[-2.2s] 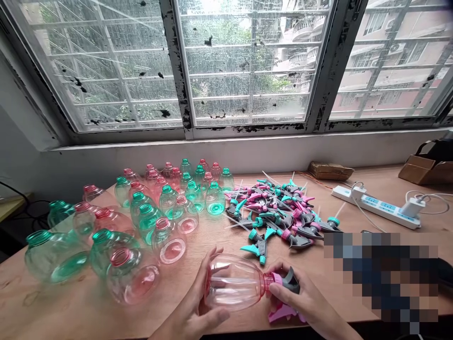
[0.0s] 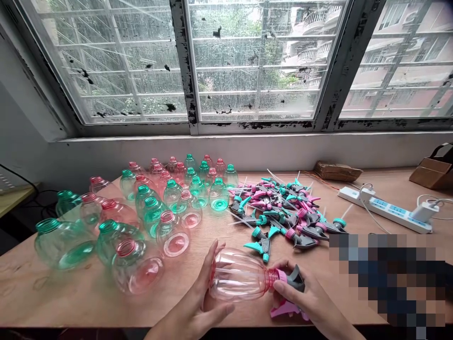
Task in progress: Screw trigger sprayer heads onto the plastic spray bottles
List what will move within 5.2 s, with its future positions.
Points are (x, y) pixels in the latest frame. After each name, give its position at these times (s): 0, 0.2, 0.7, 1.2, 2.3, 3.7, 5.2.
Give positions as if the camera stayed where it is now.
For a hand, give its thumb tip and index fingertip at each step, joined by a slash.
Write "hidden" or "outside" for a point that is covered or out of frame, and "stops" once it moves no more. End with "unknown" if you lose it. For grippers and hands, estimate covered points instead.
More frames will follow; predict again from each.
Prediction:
pink translucent spray bottle: (239, 275) (238, 276) (238, 278) (238, 278) (240, 277) (239, 281) (244, 283)
left hand: (228, 303)/(214, 245) (227, 308)/(214, 244) (232, 314)/(215, 244) (229, 304)/(218, 245) (231, 303)/(219, 244) (234, 313)/(221, 246) (229, 314)/(219, 247)

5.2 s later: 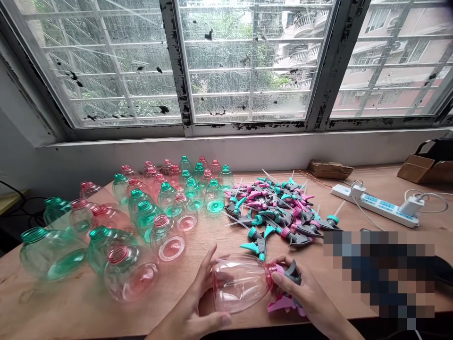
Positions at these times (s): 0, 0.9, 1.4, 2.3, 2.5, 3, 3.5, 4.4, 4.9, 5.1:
left hand: (225, 318)/(214, 250) (227, 305)/(214, 246) (230, 308)/(217, 247) (229, 306)/(213, 245) (229, 309)/(218, 248) (229, 307)/(217, 248) (229, 309)/(217, 248) (225, 317)/(215, 250) stops

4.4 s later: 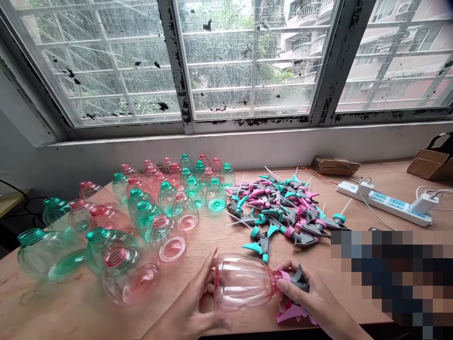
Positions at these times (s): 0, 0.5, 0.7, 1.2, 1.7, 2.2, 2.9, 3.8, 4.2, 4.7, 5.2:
left hand: (227, 322)/(216, 251) (227, 324)/(215, 249) (225, 322)/(219, 256) (226, 317)/(218, 253) (230, 316)/(221, 253) (227, 313)/(219, 250) (227, 318)/(215, 249) (228, 309)/(216, 247) (224, 309)/(216, 250) (225, 306)/(218, 251) (226, 311)/(215, 250)

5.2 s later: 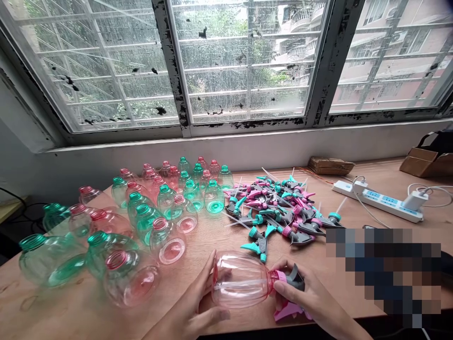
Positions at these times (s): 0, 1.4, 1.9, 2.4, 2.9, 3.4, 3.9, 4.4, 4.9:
left hand: (225, 310)/(213, 252) (224, 310)/(214, 250) (225, 312)/(213, 249) (227, 314)/(214, 249) (225, 309)/(211, 249) (227, 318)/(211, 250) (225, 317)/(209, 250) stops

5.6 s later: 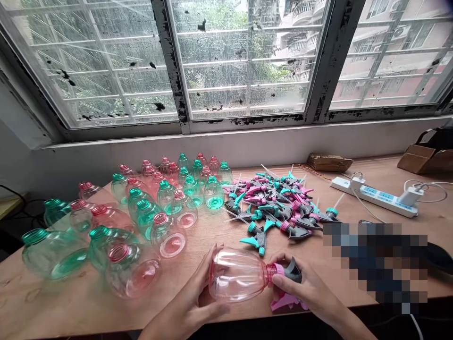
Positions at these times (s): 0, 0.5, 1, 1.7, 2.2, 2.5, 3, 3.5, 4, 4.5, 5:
pink translucent spray bottle: (238, 274) (238, 275) (239, 277) (239, 275) (242, 284) (241, 285) (241, 277) (240, 267) (237, 271) (239, 274) (239, 275)
pink and grey trigger sprayer: (289, 279) (289, 279) (289, 279) (290, 279) (292, 284) (293, 284) (293, 284) (292, 288) (296, 297) (299, 299) (300, 299)
left hand: (225, 305)/(215, 245) (225, 303)/(215, 244) (224, 307)/(217, 246) (225, 308)/(215, 247) (226, 314)/(216, 250) (232, 316)/(219, 247) (227, 300)/(219, 247) (216, 285)/(216, 252) (213, 284)/(217, 268) (216, 296)/(219, 259) (216, 298)/(215, 262)
right hand: (271, 275)/(271, 271) (270, 274)/(271, 272) (271, 274)/(272, 272) (271, 275)/(272, 273) (274, 281)/(275, 279) (273, 280)/(274, 278) (274, 276)/(275, 278) (274, 276)/(276, 282) (271, 302)/(275, 285) (273, 305)/(278, 276) (274, 305)/(276, 288)

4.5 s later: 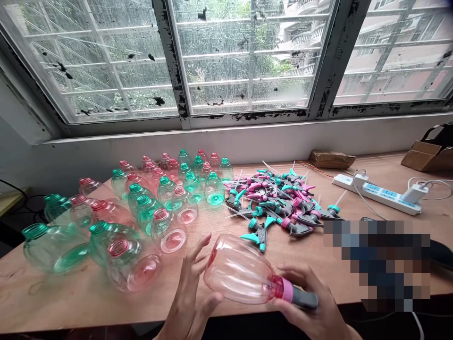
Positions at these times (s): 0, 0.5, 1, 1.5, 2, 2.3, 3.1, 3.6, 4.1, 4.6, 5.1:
pink translucent spray bottle: (239, 270) (240, 272) (232, 299) (241, 193) (244, 161) (245, 160) (249, 157) stops
pink and grey trigger sprayer: (300, 296) (301, 295) (297, 312) (256, 184) (244, 146) (245, 145) (251, 142) stops
green translucent spray bottle: (214, 190) (214, 190) (214, 190) (214, 190) (214, 190) (214, 190) (213, 190) (216, 271) (216, 253) (206, 242) (195, 236)
teal and grey trigger sprayer: (260, 234) (260, 234) (260, 234) (260, 234) (260, 234) (260, 234) (260, 234) (260, 234) (256, 233) (265, 258) (284, 258)
left hand: (217, 292)/(219, 255) (216, 294)/(216, 259) outside/(208, 256) (235, 308)/(223, 246) (233, 294)/(233, 254) (233, 295)/(236, 256) (224, 269)/(218, 237) (214, 314)/(199, 235) (216, 262)/(219, 258) (202, 247)/(207, 237) (189, 241)/(195, 228)
right hand: (274, 301)/(279, 272) (274, 301)/(276, 284) (275, 335)/(274, 299) unknown

